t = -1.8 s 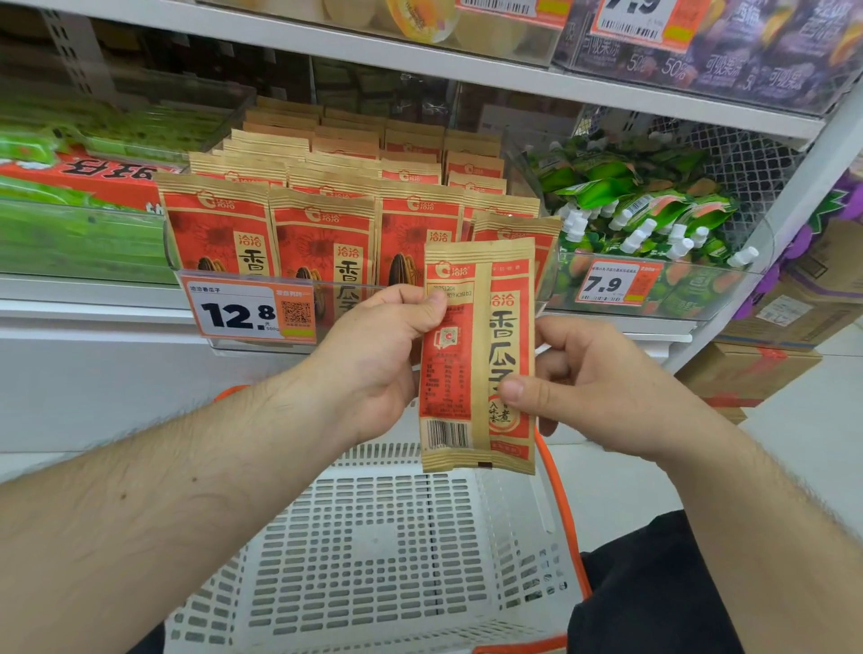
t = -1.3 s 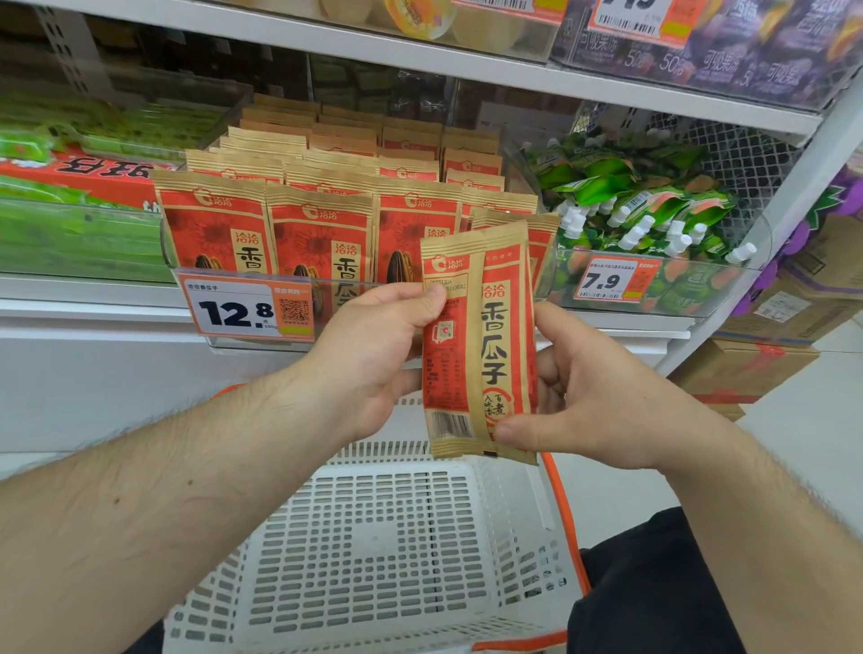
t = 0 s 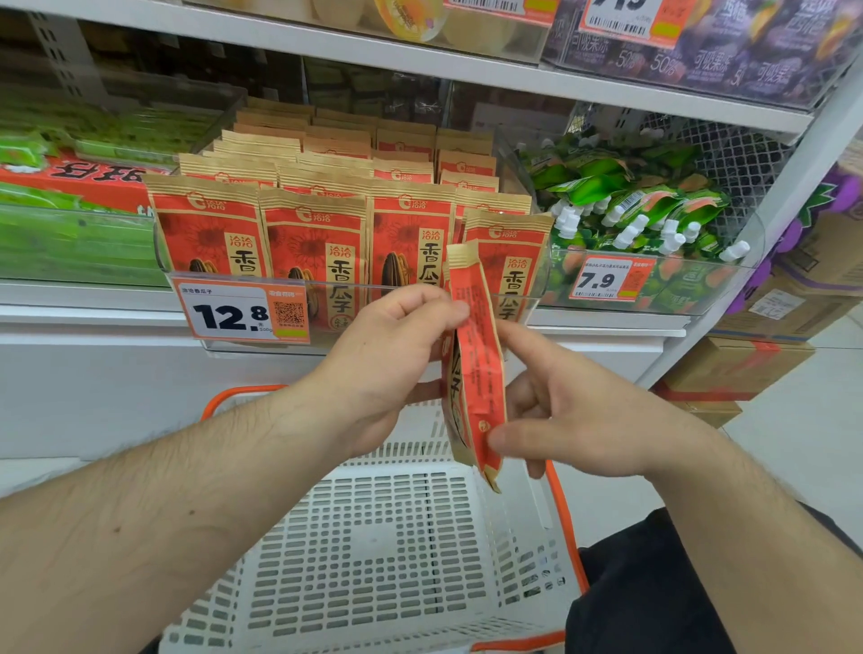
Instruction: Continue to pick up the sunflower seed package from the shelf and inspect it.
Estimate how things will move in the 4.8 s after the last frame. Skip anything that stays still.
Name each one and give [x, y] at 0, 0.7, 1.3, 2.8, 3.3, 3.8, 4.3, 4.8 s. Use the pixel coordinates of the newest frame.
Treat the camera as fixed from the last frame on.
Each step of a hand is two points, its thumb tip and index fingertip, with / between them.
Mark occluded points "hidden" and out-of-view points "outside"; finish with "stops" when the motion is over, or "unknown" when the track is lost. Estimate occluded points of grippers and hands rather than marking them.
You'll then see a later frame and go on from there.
red and tan sunflower seed packet: [475, 364] [476, 368] [482, 349] [427, 157] [440, 187] [411, 267] stops
left hand: [470, 303]/[469, 324] [482, 301]/[472, 318] [458, 282]/[466, 306] [375, 218]/[371, 167] [391, 223]/[399, 186] [387, 222]/[380, 169] [475, 139]/[450, 121] [469, 163]/[450, 140]
right hand: [479, 440]/[450, 322] [494, 388]/[469, 303] [500, 331]/[496, 318] [474, 72]/[464, 94] [484, 111]/[471, 130] [422, 204]/[428, 209] [510, 144]/[495, 153] [482, 161]/[469, 148]

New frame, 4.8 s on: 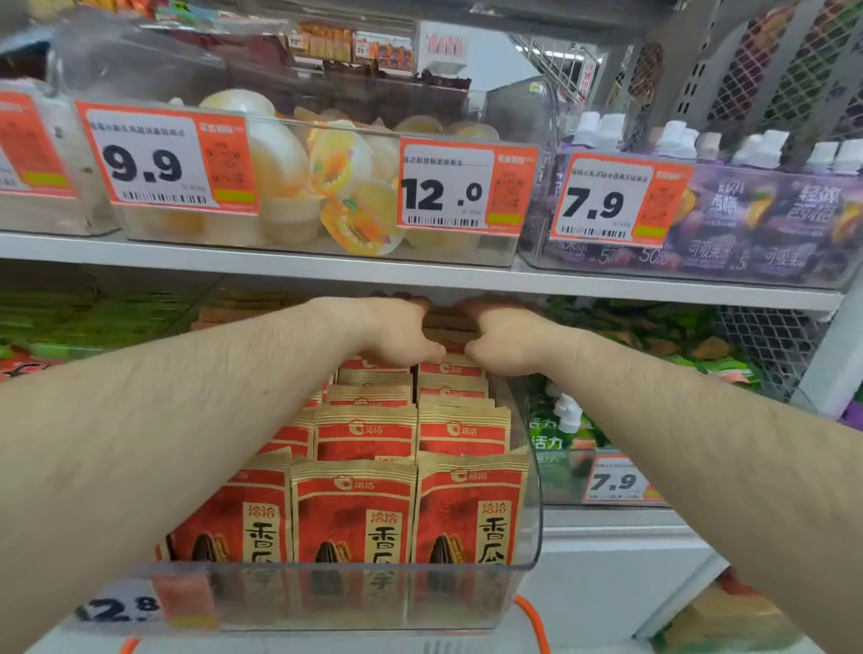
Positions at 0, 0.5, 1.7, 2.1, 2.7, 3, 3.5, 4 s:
red and tan sunflower seed packet: hidden hidden [553, 305] [664, 591] outside outside outside outside
left hand: [447, 351]/[430, 318] [503, 404]/[467, 389] [533, 272]/[501, 268] [646, 416]/[678, 433] [576, 638]/outside outside [594, 642]/outside outside
right hand: [463, 345]/[449, 327] [466, 368]/[474, 402] [643, 241]/[627, 237] [731, 415]/[799, 388] [654, 586]/[621, 629] outside outside outside

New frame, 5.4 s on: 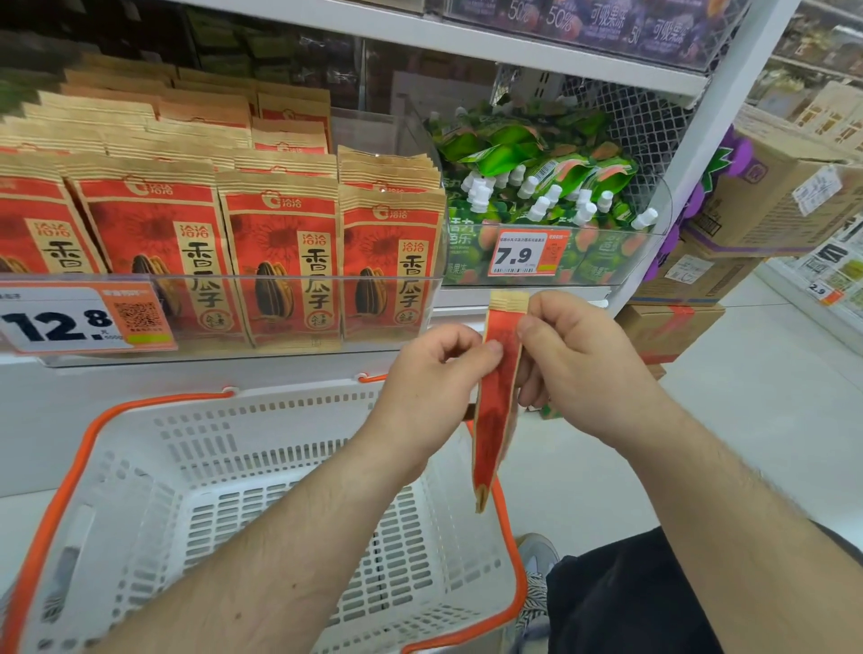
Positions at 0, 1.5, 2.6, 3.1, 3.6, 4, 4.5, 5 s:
left hand: [497, 343]/[488, 366] [492, 354]/[490, 369] [478, 338]/[481, 348] [466, 332]/[468, 334] [458, 334]/[469, 335] [462, 336]/[472, 343] [506, 352]/[468, 368] [506, 372]/[492, 390]
right hand: [522, 322]/[525, 350] [507, 453]/[483, 311] [545, 306]/[536, 368] [516, 354]/[506, 381] [514, 428]/[492, 376] [516, 450]/[495, 366] [469, 445]/[467, 377] [514, 342]/[514, 376]

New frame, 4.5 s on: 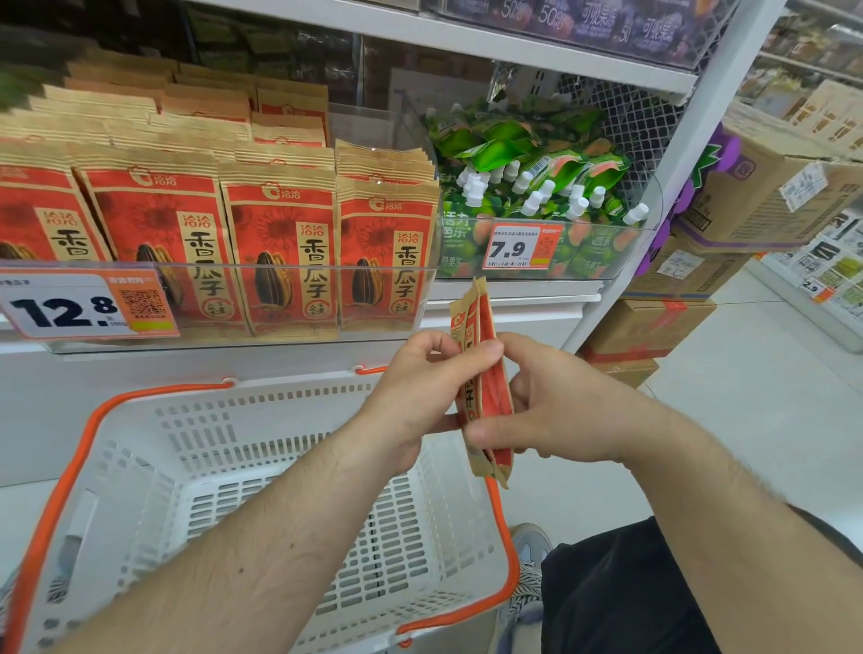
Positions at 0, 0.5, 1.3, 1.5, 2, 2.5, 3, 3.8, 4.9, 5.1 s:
red and tan sunflower seed packet: [484, 383] [487, 398] [479, 372] [481, 374] [492, 377] [503, 358] [511, 374] [482, 247] [360, 128] [357, 135]
left hand: [497, 340]/[461, 355] [497, 359]/[484, 376] [478, 331]/[476, 349] [474, 333]/[475, 351] [505, 370]/[480, 379] [507, 393]/[493, 387] [515, 394]/[537, 372] [468, 164]/[466, 205] [394, 194]/[381, 161] [394, 195]/[383, 164]
right hand: [461, 428]/[459, 364] [506, 331]/[505, 362] [485, 453]/[458, 339] [496, 451]/[451, 325] [502, 362]/[493, 335] [516, 339]/[507, 363] [517, 295]/[527, 313] [542, 204]/[534, 213] [369, 92]/[377, 116] [371, 92]/[380, 106]

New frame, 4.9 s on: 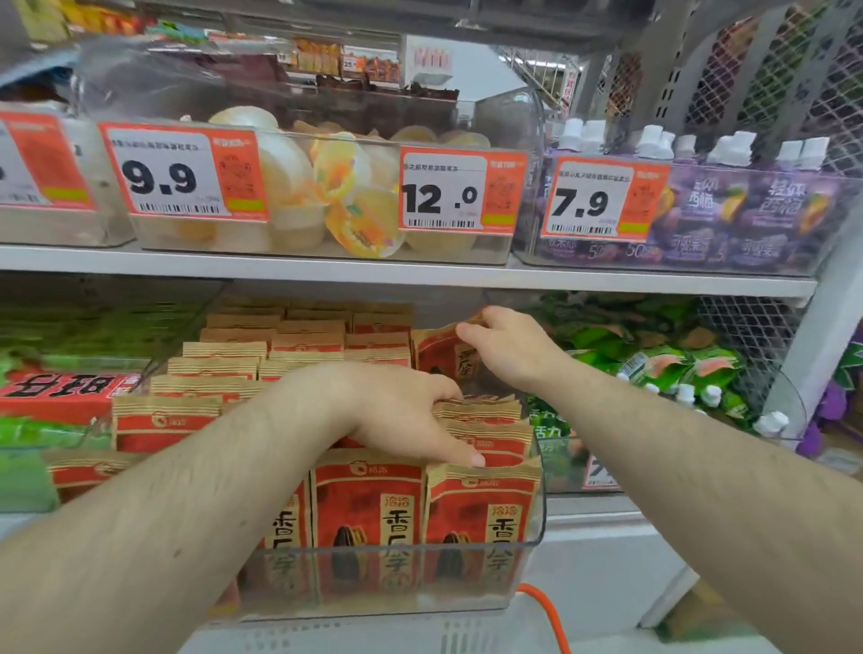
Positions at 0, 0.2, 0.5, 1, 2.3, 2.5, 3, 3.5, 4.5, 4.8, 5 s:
red and tan sunflower seed packet: hidden hidden hidden hidden [637, 456] [646, 617] outside outside outside outside outside
left hand: [487, 452]/[468, 390] [487, 453]/[469, 393] [487, 454]/[469, 394] [494, 445]/[465, 392] [613, 355]/[653, 373] [615, 490]/[586, 469] [576, 588]/[594, 611] [576, 611]/[587, 622] [566, 604]/[567, 609] [549, 592]/[550, 597] [546, 590]/[547, 584]
right hand: [455, 320]/[462, 336] [456, 314]/[463, 318] [476, 330]/[475, 328] [449, 346]/[442, 345] [714, 315]/[686, 351] [701, 446]/[675, 485] [659, 544]/[616, 577] [649, 581]/outside outside outside outside

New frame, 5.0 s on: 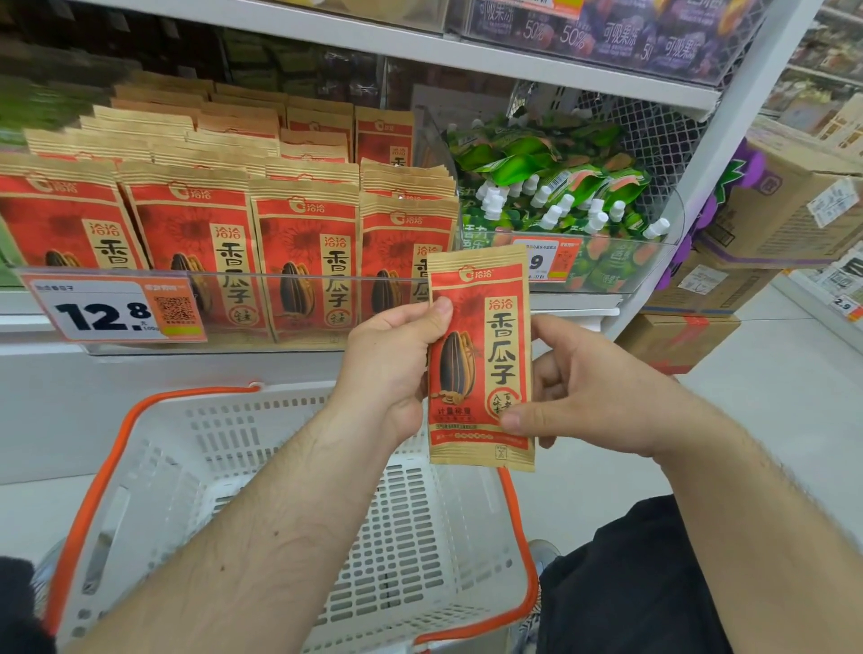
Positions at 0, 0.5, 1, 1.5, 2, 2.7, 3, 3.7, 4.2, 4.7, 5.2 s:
red and tan sunflower seed packet: [480, 359] [499, 363] [505, 386] [505, 402] [503, 404] [501, 395] [497, 392] [505, 363] [509, 379] [502, 378] [500, 381]
left hand: [455, 301]/[457, 303] [505, 319]/[477, 331] [534, 357]/[497, 351] [512, 341]/[515, 362] [501, 341]/[514, 358] [491, 334]/[501, 356] [484, 331]/[502, 351] [474, 299]/[492, 316] [484, 328]/[464, 346] [476, 321]/[459, 338] [467, 321]/[457, 339]
right hand: [496, 417]/[491, 349] [498, 426]/[492, 335] [534, 301]/[513, 353] [531, 325]/[524, 364] [516, 368]/[508, 358] [510, 449]/[466, 334] [502, 449]/[465, 326] [493, 369]/[495, 341] [551, 298]/[523, 333] [517, 336]/[501, 370] [511, 379]/[494, 379]

